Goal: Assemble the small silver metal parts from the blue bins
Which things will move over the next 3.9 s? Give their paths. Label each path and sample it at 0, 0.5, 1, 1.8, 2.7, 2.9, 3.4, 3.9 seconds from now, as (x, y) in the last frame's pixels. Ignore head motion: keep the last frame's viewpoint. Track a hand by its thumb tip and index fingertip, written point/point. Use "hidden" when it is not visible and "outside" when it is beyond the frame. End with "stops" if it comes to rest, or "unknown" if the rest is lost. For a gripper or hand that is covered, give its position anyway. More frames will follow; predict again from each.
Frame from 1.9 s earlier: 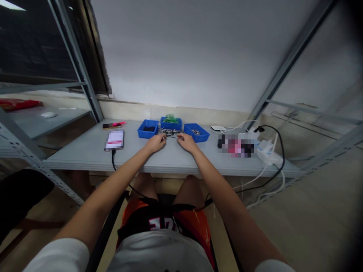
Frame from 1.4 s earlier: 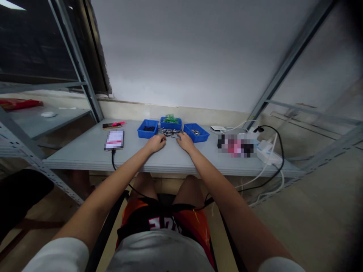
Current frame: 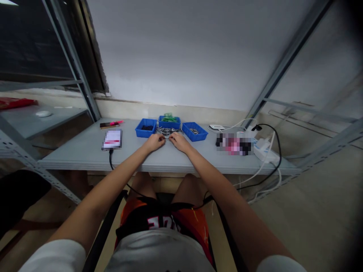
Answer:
small silver metal part: (167, 138) (168, 136) (168, 136) (169, 140) (181, 137) (180, 137) (169, 139) (168, 140)
right hand: (170, 139)/(168, 140) (171, 136)/(169, 137) (169, 137)/(169, 139) (169, 141)/(168, 141) (182, 138)/(180, 138) (180, 139)/(179, 138) (171, 141)/(167, 140) (169, 142)/(169, 141)

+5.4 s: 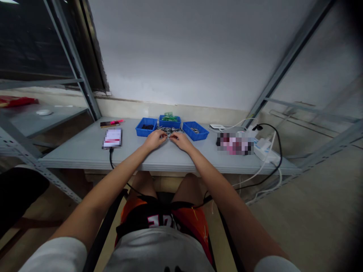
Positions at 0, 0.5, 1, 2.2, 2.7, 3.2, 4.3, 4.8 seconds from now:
left hand: (166, 138)/(167, 137) (168, 138)/(168, 138) (166, 138)/(166, 137) (153, 120)/(153, 119) (167, 141)/(167, 141) (168, 142)/(168, 143) (167, 137)/(167, 137) (166, 137)/(167, 137)

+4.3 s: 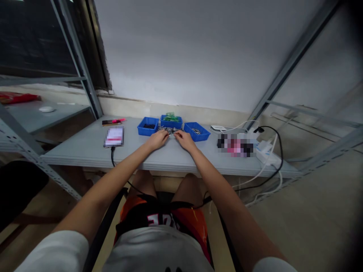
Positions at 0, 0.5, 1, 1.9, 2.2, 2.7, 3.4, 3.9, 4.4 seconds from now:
right hand: (175, 135)/(173, 136) (175, 135)/(173, 136) (175, 136)/(173, 136) (171, 141)/(169, 142) (172, 137)/(171, 137) stops

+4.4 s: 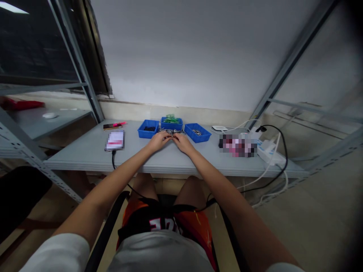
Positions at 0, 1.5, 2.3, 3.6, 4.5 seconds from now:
small silver metal part: (172, 137) (174, 136) (193, 131) hidden hidden
left hand: (171, 138)/(172, 138) (170, 141)/(170, 142) (166, 141)/(168, 139) (166, 142)/(166, 141) (166, 140)/(166, 141)
right hand: (172, 138)/(171, 139) (174, 136)/(172, 137) (192, 130)/(190, 131) (172, 136)/(174, 136) (172, 139)/(171, 140)

